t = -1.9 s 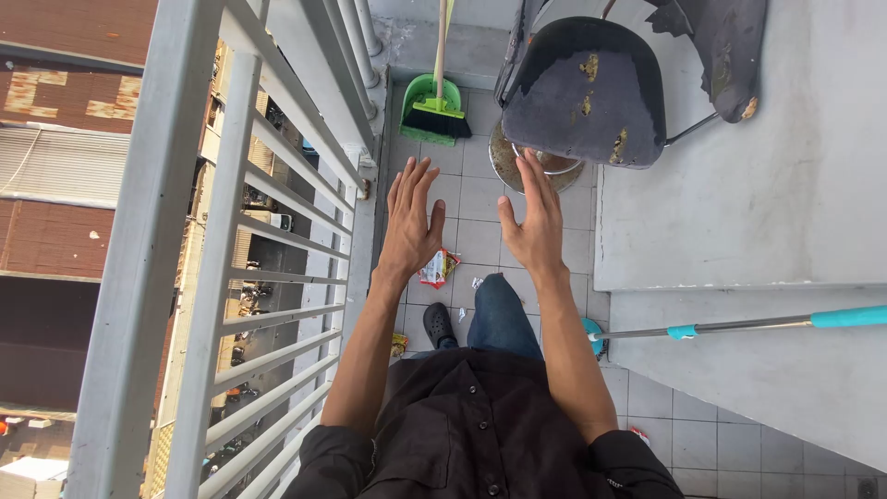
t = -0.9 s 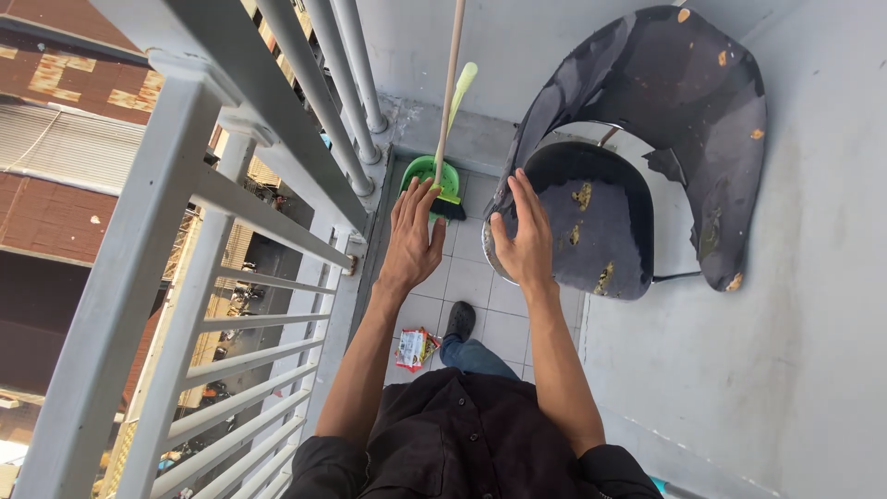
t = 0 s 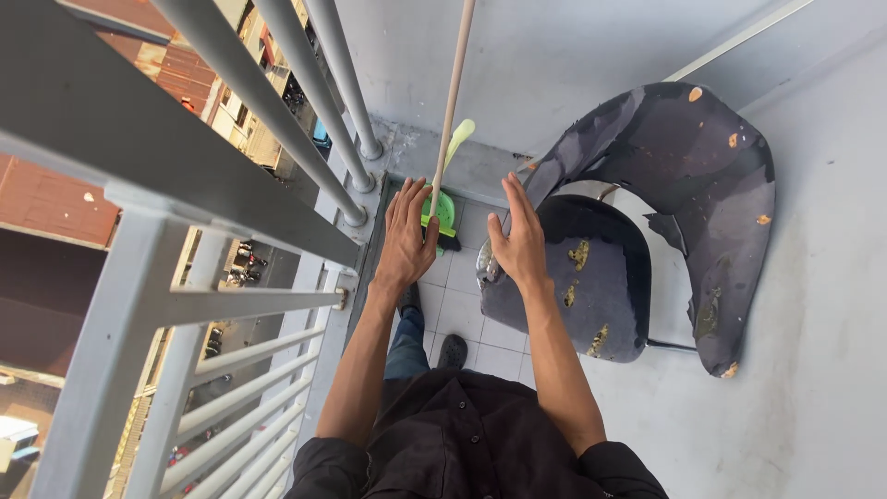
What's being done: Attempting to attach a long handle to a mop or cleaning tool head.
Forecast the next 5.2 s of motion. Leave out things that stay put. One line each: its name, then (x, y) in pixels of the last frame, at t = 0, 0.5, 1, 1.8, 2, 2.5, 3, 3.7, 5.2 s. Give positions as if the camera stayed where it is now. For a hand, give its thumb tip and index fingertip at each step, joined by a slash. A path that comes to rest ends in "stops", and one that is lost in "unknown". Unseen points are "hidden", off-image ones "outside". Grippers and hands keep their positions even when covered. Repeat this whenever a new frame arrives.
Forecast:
green broom with long beige handle: (442, 152) (442, 152) (442, 152) (442, 152) (403, 81) (401, 85) (393, 102) (386, 155) (350, 212)
green long-handled dustpan: (442, 209) (442, 209) (442, 209) (442, 209) (442, 209) (399, 153) (394, 162) (399, 200) (388, 251)
left hand: (432, 219)/(428, 187) (379, 151)/(372, 121) (380, 135)/(373, 110) (402, 102)/(389, 80) (408, 101)/(393, 81) (405, 103)/(397, 89) (400, 121)/(396, 118) (397, 170)/(393, 172) (365, 227)/(363, 227)
right hand: (492, 216)/(507, 179) (432, 150)/(444, 116) (422, 140)/(435, 114) (417, 123)/(434, 102) (416, 121)/(431, 101) (402, 115)/(411, 106) (400, 122)/(408, 114) (398, 150)/(408, 145) (379, 187)/(394, 180)

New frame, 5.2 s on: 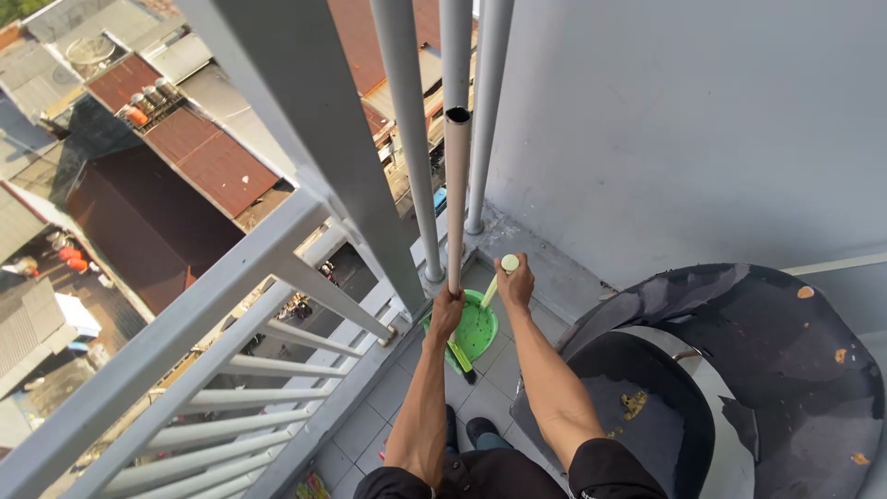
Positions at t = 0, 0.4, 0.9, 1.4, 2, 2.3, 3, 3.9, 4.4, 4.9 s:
green broom with long beige handle: (455, 270) (453, 288) (422, 319) (376, 384) (322, 478) outside outside outside outside outside
green long-handled dustpan: (474, 326) (472, 339) (455, 377) (421, 427) (391, 491) outside outside outside outside outside
left hand: (462, 291)/(461, 290) (459, 309)/(461, 306) (435, 341)/(435, 339) (394, 401)/(395, 398) (350, 484)/(349, 483) outside outside outside outside outside
right hand: (495, 259)/(512, 259) (489, 270)/(507, 271) (456, 297)/(475, 293) (408, 351)/(427, 340) (355, 424)/(366, 409) (339, 466)/(348, 445) outside/(319, 484) outside outside outside

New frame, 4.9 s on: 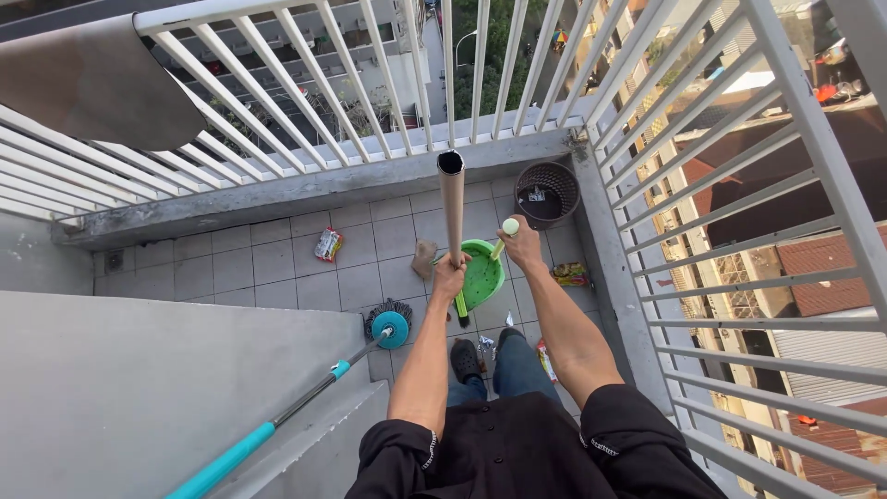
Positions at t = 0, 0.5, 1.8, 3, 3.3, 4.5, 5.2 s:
green broom with long beige handle: (455, 247) (449, 210) (466, 168) (464, 143) (463, 140) (463, 129) (446, 152)
green long-handled dustpan: (480, 273) (482, 239) (491, 177) (474, 169) (471, 164) (474, 188) (474, 188)
left hand: (464, 265)/(464, 262) (462, 229)/(462, 226) (480, 176)/(476, 175) (472, 157)/(469, 156) (473, 156)/(469, 156) (473, 169)/(469, 169) (459, 168)/(451, 163)
right hand: (497, 230)/(510, 218) (487, 190)/(499, 176) (480, 135)/(483, 122) (468, 127)/(460, 116) (459, 119)/(456, 103) (451, 57)/(437, 69) (429, 96)/(424, 100)

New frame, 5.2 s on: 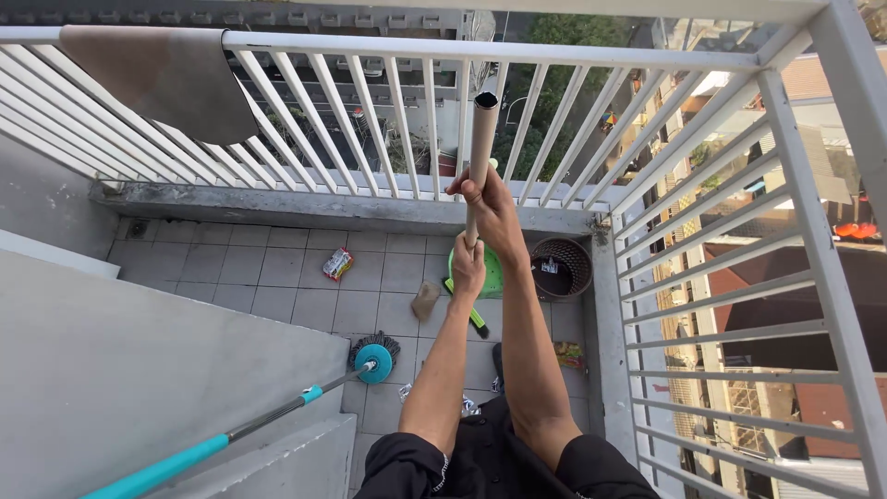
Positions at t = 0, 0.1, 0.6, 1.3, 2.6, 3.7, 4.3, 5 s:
green broom with long beige handle: (471, 229) (471, 228) (496, 209) (615, 234) (786, 344) (802, 481) outside outside
left hand: (480, 241)/(472, 233) (478, 240)/(471, 227) (509, 251)/(490, 224) (608, 275)/(595, 243) (762, 373)/(764, 331) outside outside outside
right hand: (465, 181)/(458, 181) (462, 188)/(457, 186) (482, 212)/(481, 211) (605, 237)/(606, 233) (786, 334)/(791, 340) (750, 471)/(787, 470) outside outside

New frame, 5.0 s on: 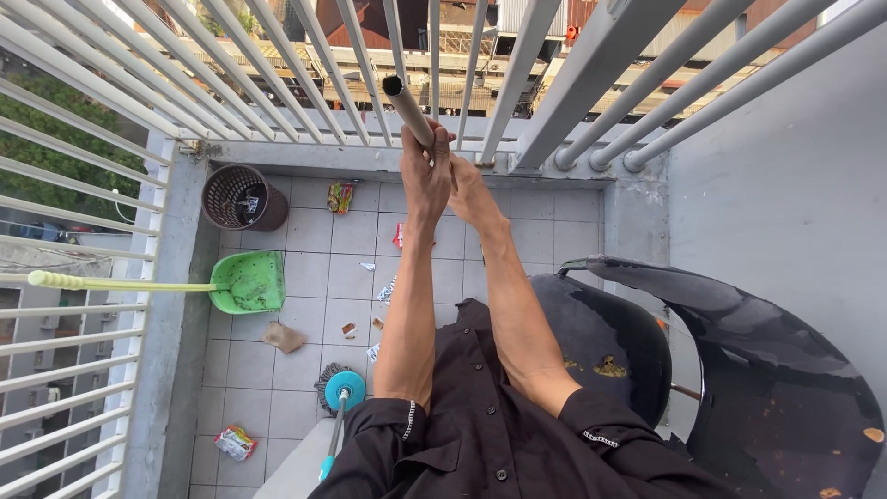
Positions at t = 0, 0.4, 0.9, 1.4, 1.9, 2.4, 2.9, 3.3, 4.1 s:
green broom with long beige handle: (428, 140) (420, 161) (375, 173) (341, 198) (304, 207) (260, 213) (201, 188) (219, 211) (214, 220)
left hand: (444, 131)/(437, 129) (432, 154)/(428, 152) (381, 166)/(380, 163) (309, 166)/(312, 162) (252, 173)/(263, 171) (201, 183)/(215, 180) (169, 181)/(182, 179) (149, 187)/(164, 181) (147, 204)/(164, 197)
right hand: (433, 177)/(431, 157) (427, 193)/(423, 171) (387, 201)/(389, 191) (345, 205)/(349, 199) (314, 207)/(320, 206) (271, 223)/(282, 219) (246, 225)/(253, 213) (240, 219)/(241, 210) (241, 226)/(246, 223)

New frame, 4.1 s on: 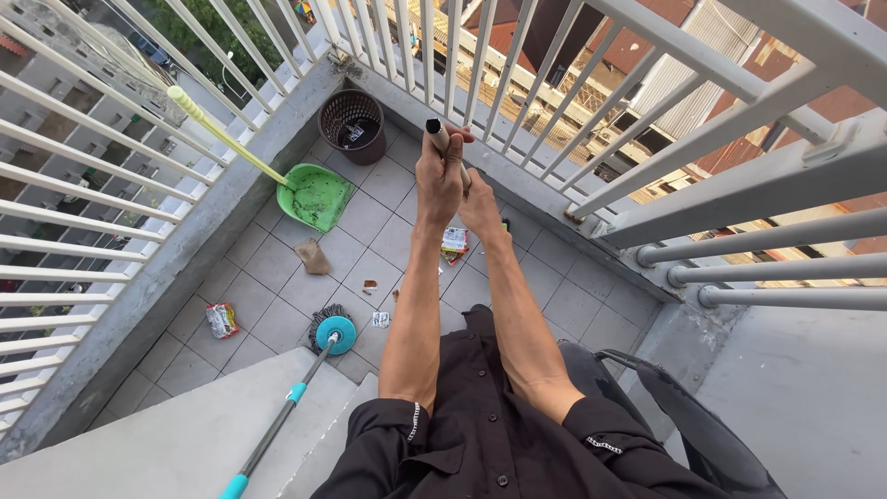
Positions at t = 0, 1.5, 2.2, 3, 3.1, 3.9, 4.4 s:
green broom with long beige handle: (460, 172) (419, 151) (433, 183) (419, 154) (418, 152) (433, 150) (447, 147)
red and white snack wrapper: (453, 243) (453, 243) (453, 243) (453, 243) (453, 243) (453, 243) (383, 226)
left hand: (458, 138)/(464, 137) (427, 135)/(434, 133) (418, 145)/(424, 142) (428, 139)/(434, 137) (428, 138)/(434, 136) (450, 138)/(451, 138) (464, 143)/(462, 135)
right hand: (455, 185)/(459, 185) (414, 187)/(423, 173) (428, 195)/(431, 191) (405, 192)/(413, 169) (408, 188)/(416, 172) (410, 187)/(426, 159) (408, 183)/(421, 167)

